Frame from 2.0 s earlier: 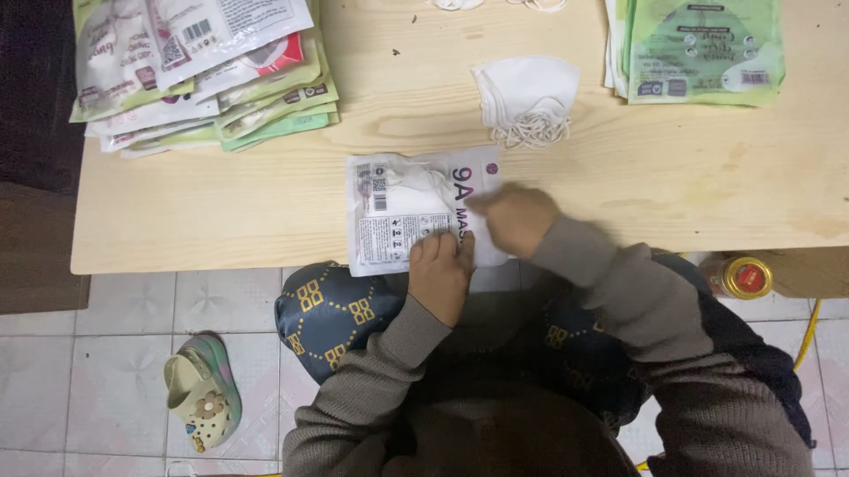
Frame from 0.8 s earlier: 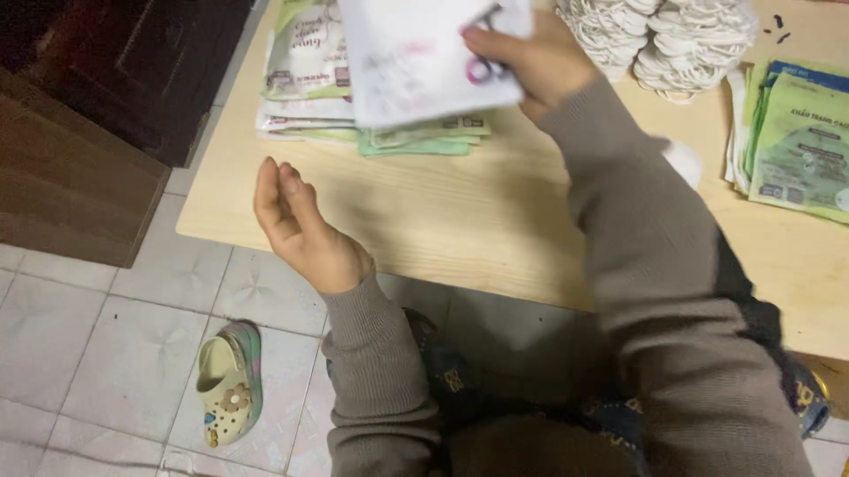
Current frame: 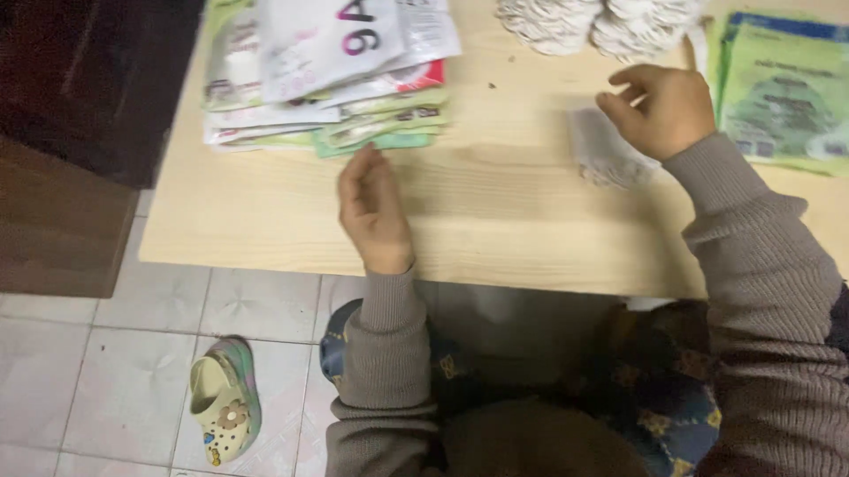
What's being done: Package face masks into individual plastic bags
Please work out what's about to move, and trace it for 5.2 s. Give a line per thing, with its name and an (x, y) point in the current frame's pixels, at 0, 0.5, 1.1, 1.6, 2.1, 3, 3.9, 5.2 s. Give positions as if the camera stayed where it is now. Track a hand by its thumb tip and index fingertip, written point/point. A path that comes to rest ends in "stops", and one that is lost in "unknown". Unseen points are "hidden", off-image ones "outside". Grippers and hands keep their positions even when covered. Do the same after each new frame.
stack of white face masks: (605, 146) (605, 146) (605, 146) (618, 143) (549, 200) (538, 187) (552, 194) (551, 203)
left hand: (382, 171)/(369, 150) (535, 182)/(538, 174) (530, 181)/(533, 175) (532, 179)/(536, 169) (521, 181)/(532, 175) (517, 173)/(527, 176) (523, 175)/(535, 170) (518, 175)/(529, 169)
right hand: (601, 96)/(615, 82) (626, 137)/(650, 96) (610, 159)/(631, 106) (643, 123)/(641, 121) (605, 140)/(607, 131) (629, 137)/(634, 133) (605, 156)/(625, 113) (566, 187)/(567, 177)

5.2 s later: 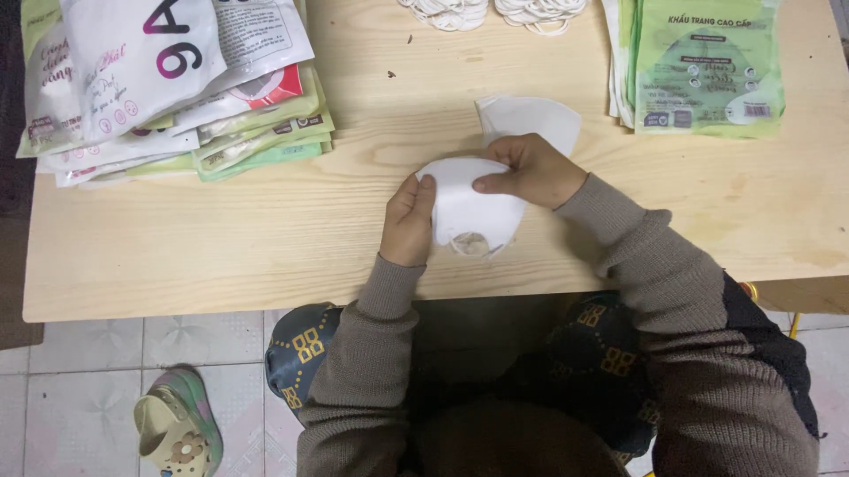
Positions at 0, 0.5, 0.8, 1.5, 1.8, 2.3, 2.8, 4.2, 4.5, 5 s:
white folded face mask: hidden (510, 128) (510, 128) (511, 136) (476, 191) hidden hidden hidden hidden hidden
left hand: (424, 177)/(438, 166) (426, 177)/(437, 162) (426, 178)/(438, 166) (418, 176)/(428, 166) (416, 170)/(424, 158) (406, 167)/(428, 157) (419, 173)/(429, 162) (418, 169)/(429, 158) (419, 171)/(426, 161) (423, 174)/(429, 161)
right hand: (479, 184)/(481, 170) (518, 141)/(533, 87) (518, 145)/(541, 76) (518, 140)/(525, 114) (475, 190)/(472, 165) (457, 197)/(460, 162) (518, 140)/(541, 80) (469, 166)/(469, 157) (505, 139)/(505, 126) (525, 142)/(542, 90)

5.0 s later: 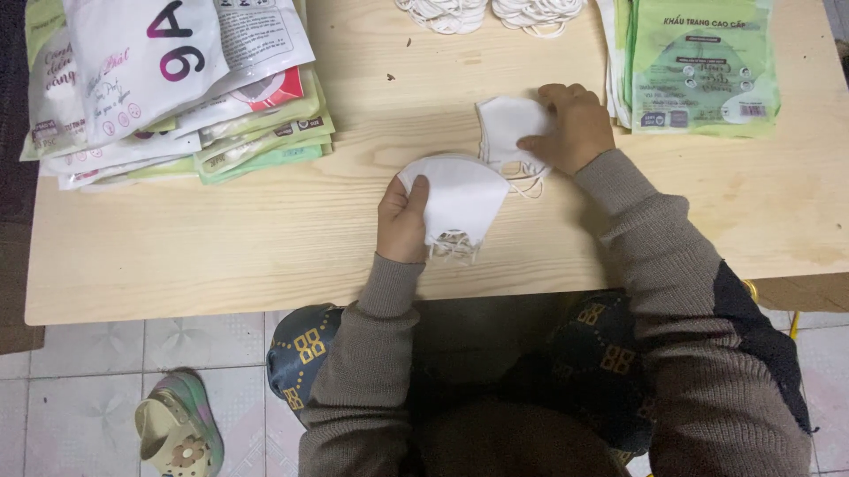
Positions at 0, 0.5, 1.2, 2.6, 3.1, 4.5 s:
white folded face mask: (512, 130) (518, 121) (462, 193) hidden hidden hidden
white folded face mask: hidden hidden (523, 120) (524, 104) (470, 181) hidden
white folded face mask: hidden hidden hidden hidden (519, 115) (517, 133)
right hand: (522, 145)/(539, 93) (549, 93)/(546, 94) (476, 168)/(474, 163) (558, 79)/(564, 78) (485, 165)/(482, 157) (532, 123)/(534, 115)

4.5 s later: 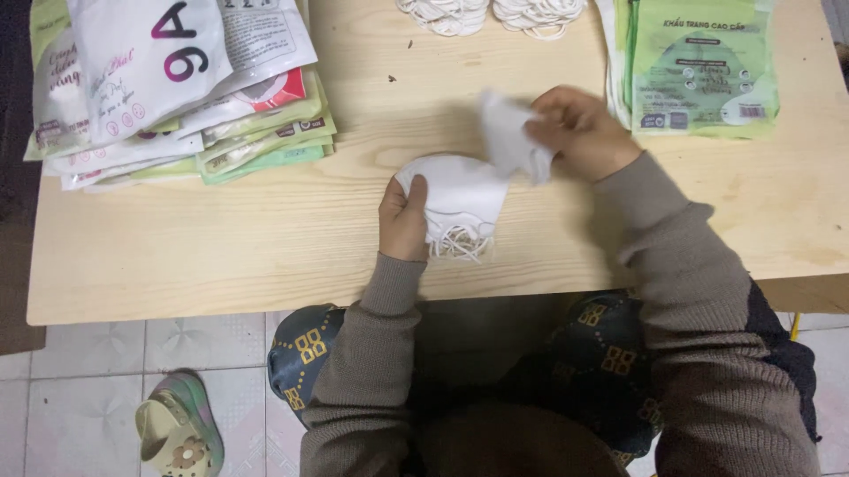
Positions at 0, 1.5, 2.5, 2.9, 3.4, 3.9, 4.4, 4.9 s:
stack of white face masks: (456, 199) (477, 191) (481, 201) (478, 207) (460, 208) (438, 234) (446, 236) (447, 234)
left hand: (419, 177)/(425, 165) (402, 177)/(430, 154) (457, 187)/(471, 180) (464, 207)/(458, 176) (401, 180)/(418, 154) (376, 188)/(405, 178) (381, 188)/(408, 180) (388, 184)/(414, 178)
right hand: (529, 126)/(531, 118) (486, 201)/(482, 177) (494, 208)/(491, 186) (514, 196)/(520, 130) (472, 221)/(478, 186) (472, 244)/(464, 209) (470, 228)/(453, 208) (467, 248)/(460, 224)

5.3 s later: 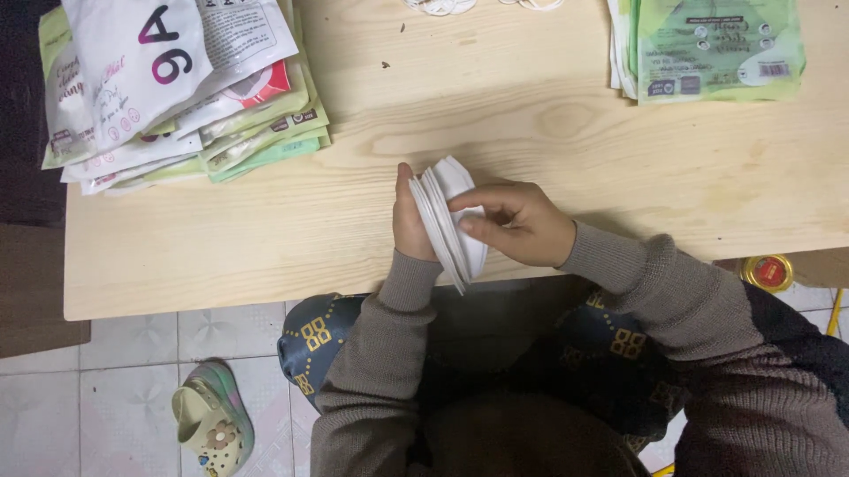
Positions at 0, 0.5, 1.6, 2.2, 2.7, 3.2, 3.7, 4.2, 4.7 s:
stack of white face masks: (447, 220) (446, 219) (450, 217) (453, 219) (455, 223) (455, 220) (466, 206) (461, 160) (457, 164)
left hand: (387, 174)/(414, 166) (391, 173)/(418, 168) (403, 170)/(427, 168) (409, 169)/(431, 169) (408, 173)/(427, 173) (410, 172)/(429, 172) (425, 160)/(403, 144) (471, 194)/(457, 168) (462, 193)/(451, 169)
right hand: (461, 220)/(444, 203) (462, 227)/(445, 198) (460, 215)/(445, 192) (463, 218)/(449, 197) (461, 220)/(446, 178) (458, 223)/(445, 190) (477, 198)/(477, 143) (499, 171)/(501, 127) (530, 140)/(518, 111)

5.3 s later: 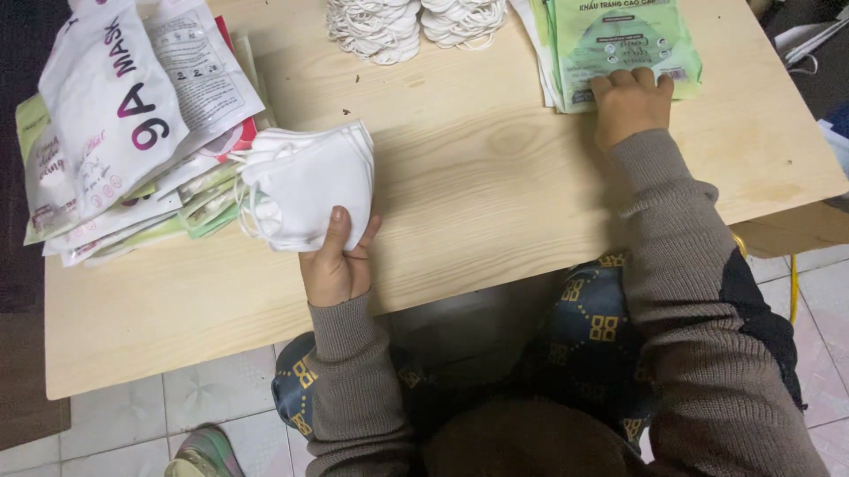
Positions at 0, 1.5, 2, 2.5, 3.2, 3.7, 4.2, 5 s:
light green printed mask bag: (624, 48) (403, 218) (412, 214) (408, 218) (405, 219) (414, 216) (421, 209) (439, 212)
stack of white face masks: (309, 186) (479, 208) (506, 152) (484, 176) (464, 193) (468, 203) (411, 210) (422, 213)
left hand: (341, 212)/(301, 190) (483, 238)/(467, 198) (472, 213)/(449, 179) (431, 208)/(406, 181) (431, 204)/(413, 174) (443, 204)/(418, 169) (461, 211)/(444, 177) (499, 262)/(467, 234)
right hand: (618, 116)/(602, 87) (488, 221)/(474, 204) (513, 165)/(509, 139) (491, 188)/(483, 168) (467, 207)/(460, 186) (480, 202)/(476, 192) (462, 210)/(462, 200) (516, 169)/(496, 167)

